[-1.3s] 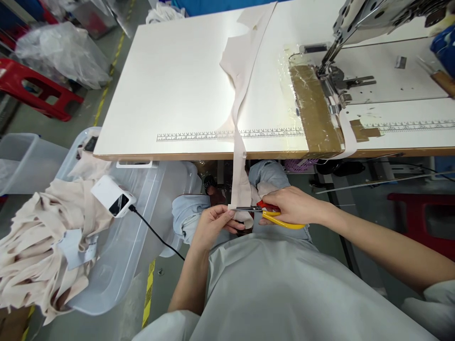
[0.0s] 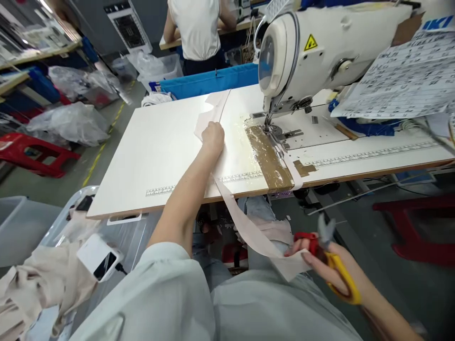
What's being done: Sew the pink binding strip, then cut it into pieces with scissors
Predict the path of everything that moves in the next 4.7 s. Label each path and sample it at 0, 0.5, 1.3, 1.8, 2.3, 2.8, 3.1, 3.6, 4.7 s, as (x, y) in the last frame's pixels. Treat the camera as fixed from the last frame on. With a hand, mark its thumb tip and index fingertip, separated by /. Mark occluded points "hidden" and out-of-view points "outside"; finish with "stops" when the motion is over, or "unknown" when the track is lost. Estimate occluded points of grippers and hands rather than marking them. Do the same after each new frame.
scissors with red and yellow handles: (321, 252) (383, 238) (260, 243) (248, 242) (246, 242) (245, 242) (257, 249) (271, 237) (248, 247)
pink binding strip with fabric panels: (220, 185) (194, 200) (208, 174) (208, 174) (208, 172) (209, 166) (210, 167) (203, 165) (196, 169)
left hand: (218, 135)/(221, 131) (183, 225)/(183, 227) (224, 240)/(225, 245) (222, 242)/(224, 247) (221, 242)/(224, 248) (219, 239)/(220, 237) (216, 215)/(213, 213) (198, 255)/(200, 253) (220, 244)/(223, 253)
right hand: (302, 249)/(302, 255) (356, 230)/(362, 241) (254, 253)/(270, 247) (244, 254)/(259, 243) (243, 251)/(261, 244) (243, 251)/(260, 243) (250, 255)/(269, 249) (260, 247)/(277, 245) (242, 259)/(260, 248)

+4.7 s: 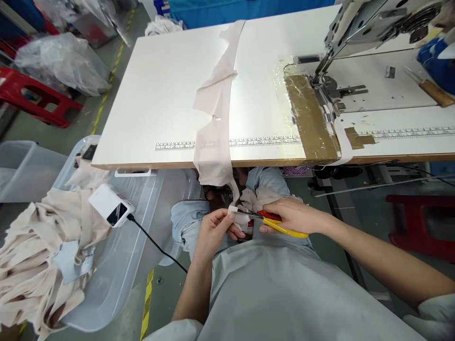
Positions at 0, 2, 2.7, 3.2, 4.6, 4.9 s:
scissors with red and yellow handles: (264, 218) hidden (256, 217) (254, 216) (273, 220) (265, 220)
pink binding strip with fabric panels: (217, 123) (208, 136) (213, 133) (215, 132) (198, 124) (200, 123)
left hand: (238, 212)/(238, 220) (226, 214)/(226, 217) (230, 216)/(232, 220) (230, 217)/(232, 222) (238, 220)/(238, 223) (236, 214)/(238, 220)

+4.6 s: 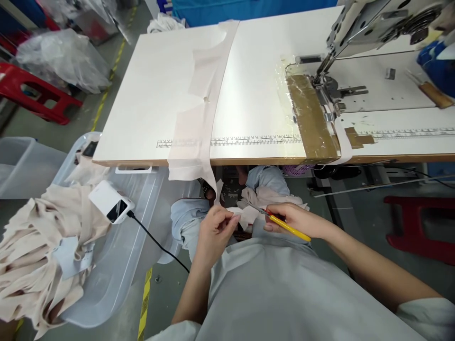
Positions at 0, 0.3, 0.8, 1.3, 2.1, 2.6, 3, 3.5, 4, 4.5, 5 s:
scissors with red and yellow handles: (273, 218) (266, 218) (260, 217) (258, 217) (317, 209) (395, 223) (275, 221) (257, 217) (255, 215) (265, 218) (288, 209)
pink binding strip with fabric panels: (200, 121) (203, 120) (201, 120) (201, 120) (200, 117) (202, 139) (213, 134) (216, 132) (217, 130) (220, 124) (228, 111)
left hand: (239, 218)/(239, 221) (236, 211)/(238, 218) (235, 212)/(235, 218) (236, 213)/(236, 219) (209, 118)/(203, 112) (205, 188)/(204, 190) (232, 214)/(233, 219) (230, 215)/(232, 221) (231, 215)/(234, 221) (215, 191)/(209, 181) (201, 205)/(198, 207)
right hand: (261, 226)/(277, 223) (259, 229)/(275, 224) (256, 226)/(275, 219) (254, 227)/(272, 220) (297, 207)/(300, 211) (365, 228)/(363, 225) (267, 232)/(283, 227) (253, 227)/(270, 216) (251, 225)/(267, 218) (257, 224)/(276, 220) (273, 215)/(290, 216)

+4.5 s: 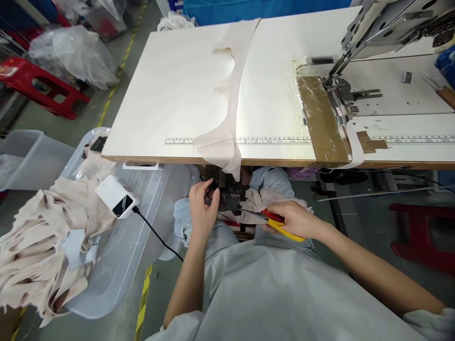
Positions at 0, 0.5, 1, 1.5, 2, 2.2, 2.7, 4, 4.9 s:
scissors with red and yellow handles: (269, 219) (293, 211) (276, 218) (266, 219) (262, 218) (261, 218) (261, 218) (345, 220) (267, 216)
pink binding strip with fabric panels: (227, 123) (235, 110) (227, 121) (227, 122) (227, 121) (227, 120) (228, 119) (225, 127) (237, 132)
left hand: (220, 190)/(214, 180) (205, 203)/(202, 205) (240, 212)/(237, 220) (238, 214)/(239, 220) (237, 213)/(238, 219) (236, 213)/(238, 219) (239, 214)/(239, 221) (226, 202)/(225, 205) (239, 208)/(240, 215)
right hand: (261, 225)/(281, 221) (277, 216)/(295, 218) (263, 227)/(281, 224) (260, 231)/(278, 222) (256, 228)/(275, 221) (257, 228)/(275, 223) (256, 227)/(275, 220) (321, 216)/(323, 217) (259, 226)/(278, 219)

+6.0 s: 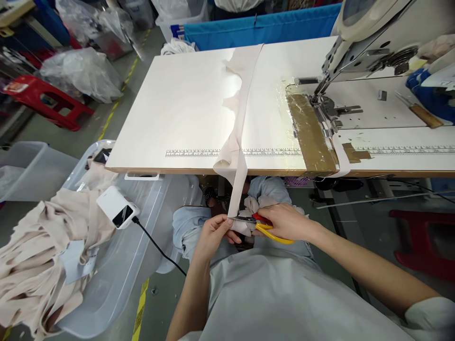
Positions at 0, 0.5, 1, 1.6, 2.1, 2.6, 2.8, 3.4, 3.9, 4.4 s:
scissors with red and yellow handles: (257, 224) (267, 227) (270, 224) (273, 221) (264, 221) (260, 222) (260, 224) (260, 224) (288, 222) (409, 232)
pink binding strip with fabric panels: (235, 144) (235, 125) (228, 125) (214, 135) (216, 133) (215, 134) (216, 133) (215, 134) (221, 122) (216, 150)
left hand: (236, 219)/(236, 225) (222, 195)/(217, 186) (195, 216)/(195, 219) (235, 217)/(237, 221) (236, 217)/(237, 223) (235, 216)/(236, 222) (235, 218)/(236, 225) (237, 220)/(237, 228) (223, 156)/(222, 145) (208, 177)/(210, 181)
right hand: (252, 231)/(267, 228) (258, 233)/(276, 233) unknown

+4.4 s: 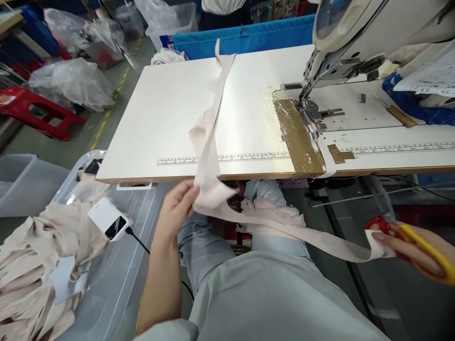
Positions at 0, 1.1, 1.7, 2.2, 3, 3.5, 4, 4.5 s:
scissors with red and yellow handles: (395, 227) (257, 228) (255, 228) (260, 232) (265, 227) (256, 230) stops
pink binding strip with fabric panels: (208, 156) (216, 149) (217, 148) (218, 138) (193, 143) (194, 141) stops
left hand: (199, 184)/(202, 187) (227, 226)/(231, 232) (229, 226)/(231, 233) (211, 204)/(205, 196) (227, 233)/(231, 229) (230, 226)/(231, 230) stops
right hand: (373, 229)/(372, 233) (252, 239)/(268, 231) (249, 238)/(265, 231) (252, 239)/(270, 236) (253, 238)/(272, 234) (251, 244)/(267, 236) (250, 242)/(268, 235) (248, 240)/(268, 234)

